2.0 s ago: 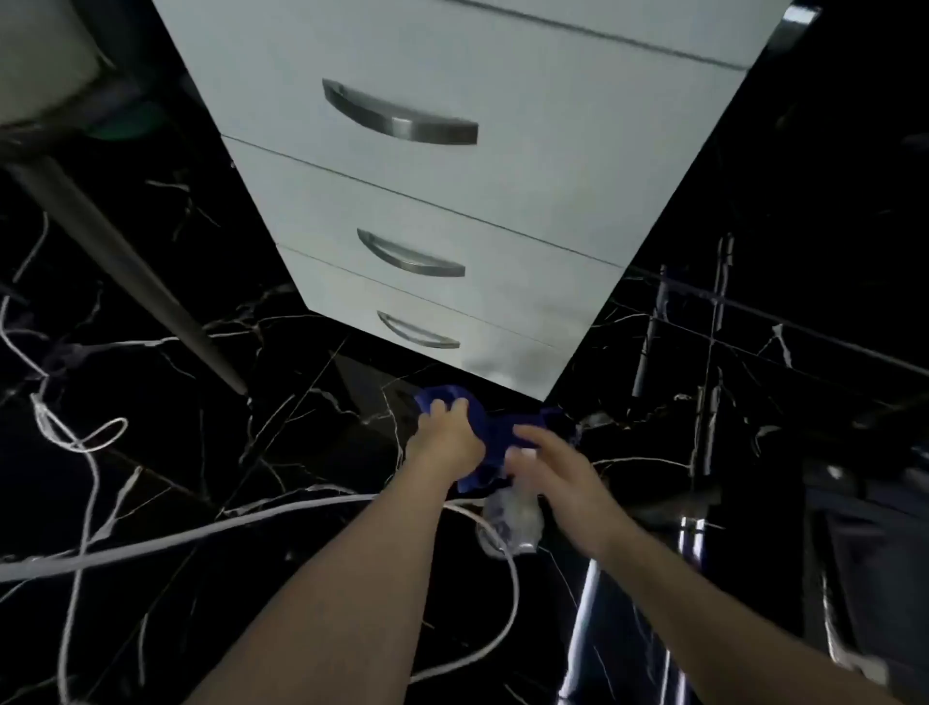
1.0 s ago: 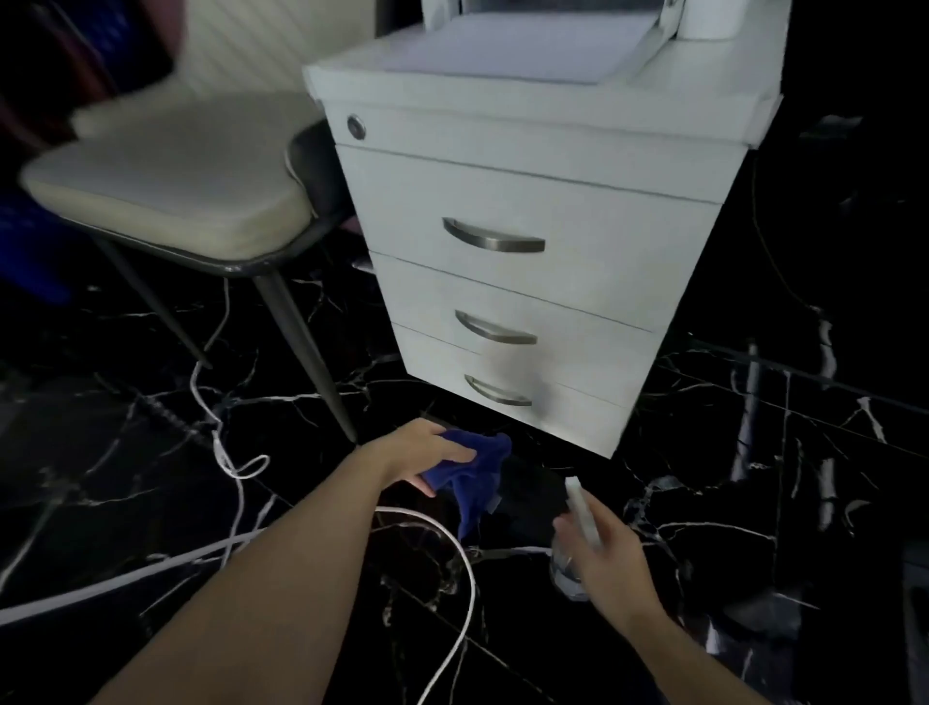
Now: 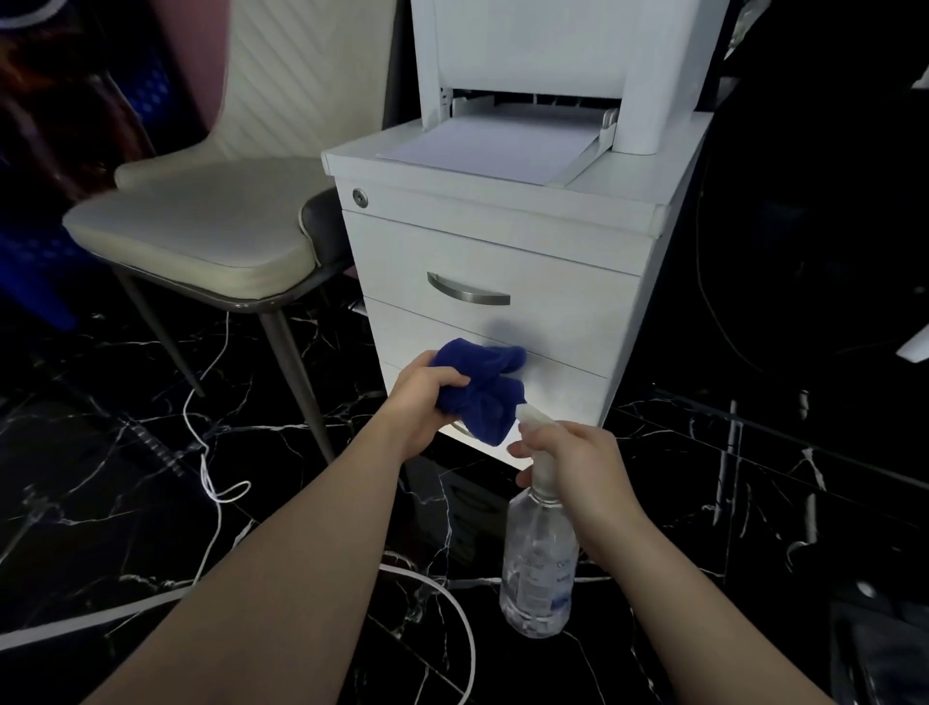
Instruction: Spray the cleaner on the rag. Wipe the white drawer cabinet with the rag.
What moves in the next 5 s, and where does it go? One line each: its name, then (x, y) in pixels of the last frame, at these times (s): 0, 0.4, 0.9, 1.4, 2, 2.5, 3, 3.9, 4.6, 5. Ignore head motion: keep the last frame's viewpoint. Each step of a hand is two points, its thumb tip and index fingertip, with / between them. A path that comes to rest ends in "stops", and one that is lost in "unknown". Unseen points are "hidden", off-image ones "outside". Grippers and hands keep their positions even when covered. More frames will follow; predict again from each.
blue rag: (482, 385) (487, 384) (483, 387) (478, 385) (478, 391) (477, 390) (510, 344) (523, 313) (459, 269) (457, 268)
clear spray bottle: (539, 549) (534, 563) (540, 548) (553, 543) (561, 563) (560, 576) (543, 549) stops
left hand: (468, 385)/(465, 360) (472, 390)/(469, 363) (467, 393)/(466, 366) (456, 389)/(464, 361) (455, 380)/(463, 362) (450, 376)/(467, 364) (490, 356)/(505, 359) (412, 273)/(398, 229) (422, 270)/(401, 230) (428, 270)/(403, 230)
right hand: (525, 433)/(515, 445) (513, 432)/(509, 460) (520, 422)/(515, 438) (539, 424)/(529, 454) (560, 480)/(555, 503) (554, 517)/(569, 504) (515, 349)/(504, 336) (524, 293)/(568, 287) (436, 301)/(428, 289) (446, 305)/(441, 306)

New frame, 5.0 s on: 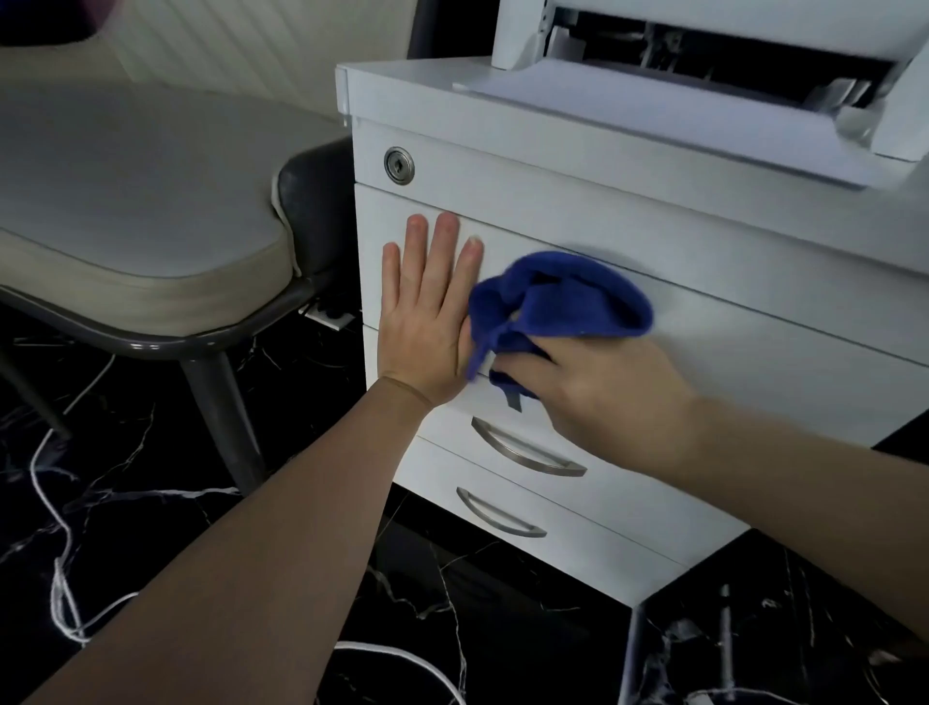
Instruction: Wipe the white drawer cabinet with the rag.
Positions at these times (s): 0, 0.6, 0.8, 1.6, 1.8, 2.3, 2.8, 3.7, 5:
blue rag: (556, 305) (471, 322) (491, 304) (599, 384) (523, 348) (554, 369) (568, 368) (500, 453) (508, 448)
right hand: (532, 365)/(519, 365) (494, 365)/(480, 376) (520, 354)/(504, 336) (615, 401)/(607, 392) (544, 365)/(529, 359) (566, 386)/(548, 369) (581, 379)/(564, 369) (535, 490)/(508, 437) (553, 477)/(514, 447)

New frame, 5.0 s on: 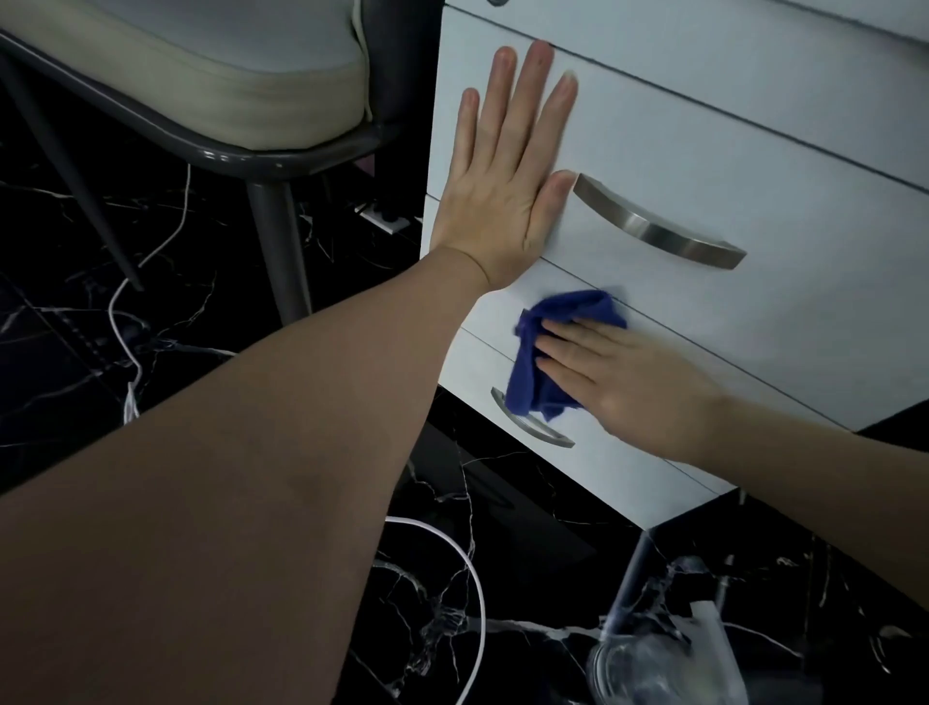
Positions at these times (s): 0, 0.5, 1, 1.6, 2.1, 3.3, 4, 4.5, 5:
blue rag: (555, 346) (550, 356) (541, 346) (502, 412) (514, 417) (526, 426) (493, 413) (517, 378) (556, 194)
left hand: (561, 162)/(548, 84) (562, 161)/(548, 86) (561, 160)/(541, 88) (551, 162)/(535, 90) (548, 164)/(531, 101) (546, 163)/(526, 98) (551, 159)/(534, 88) (561, 160)/(548, 78) (556, 156)/(549, 68)
right hand: (596, 381)/(560, 346) (593, 386)/(579, 380) (579, 379)/(566, 376) (527, 447)/(504, 422) (539, 441)/(522, 428) (558, 456)/(540, 447) (526, 458)/(519, 457) (559, 390)/(545, 365) (607, 245)/(599, 217)

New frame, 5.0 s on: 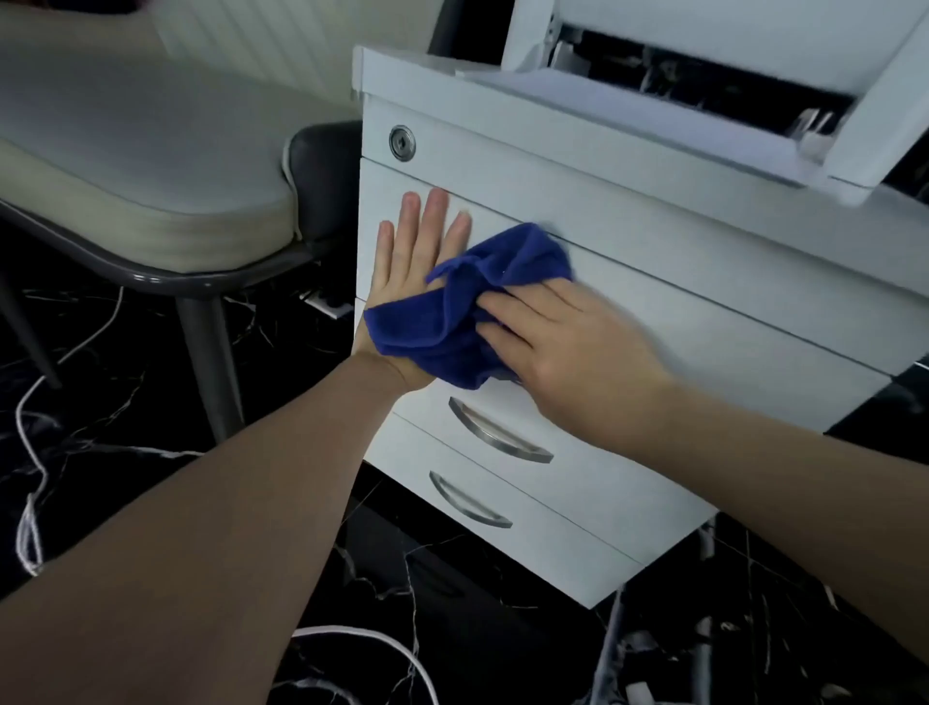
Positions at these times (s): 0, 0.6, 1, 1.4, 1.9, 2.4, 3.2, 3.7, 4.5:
blue rag: (464, 302) (474, 291) (533, 342) (475, 298) (492, 308) (432, 439) (435, 421) (497, 452) (429, 473)
left hand: (467, 267)/(452, 203) (479, 296)/(462, 212) (472, 281)/(460, 209) (481, 290)/(461, 214) (464, 281)/(454, 210) (471, 281)/(454, 212) stops
right hand: (510, 345)/(502, 320) (502, 327)/(480, 305) (576, 365)/(540, 341) (514, 336)/(489, 316) (512, 334)/(497, 327) (473, 440)/(456, 426) (473, 463)/(466, 451) (525, 473)/(512, 465) (447, 511)/(442, 507)

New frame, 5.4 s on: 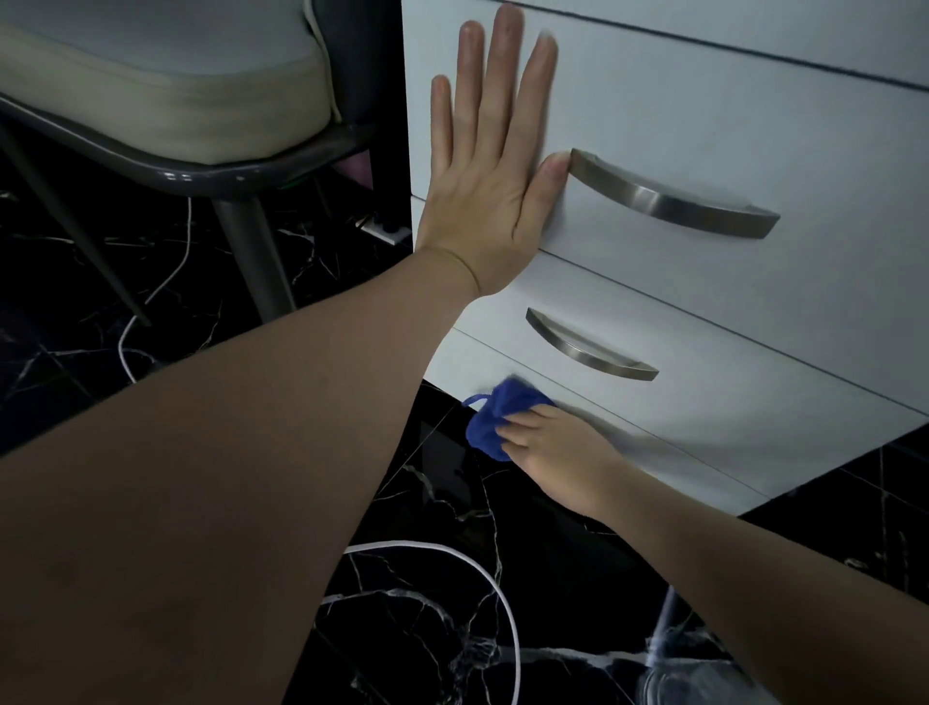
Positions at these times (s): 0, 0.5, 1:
blue rag: (505, 414) (507, 414) (535, 434)
right hand: (535, 462)/(529, 461) (537, 456)/(535, 457) (586, 478)/(583, 478)

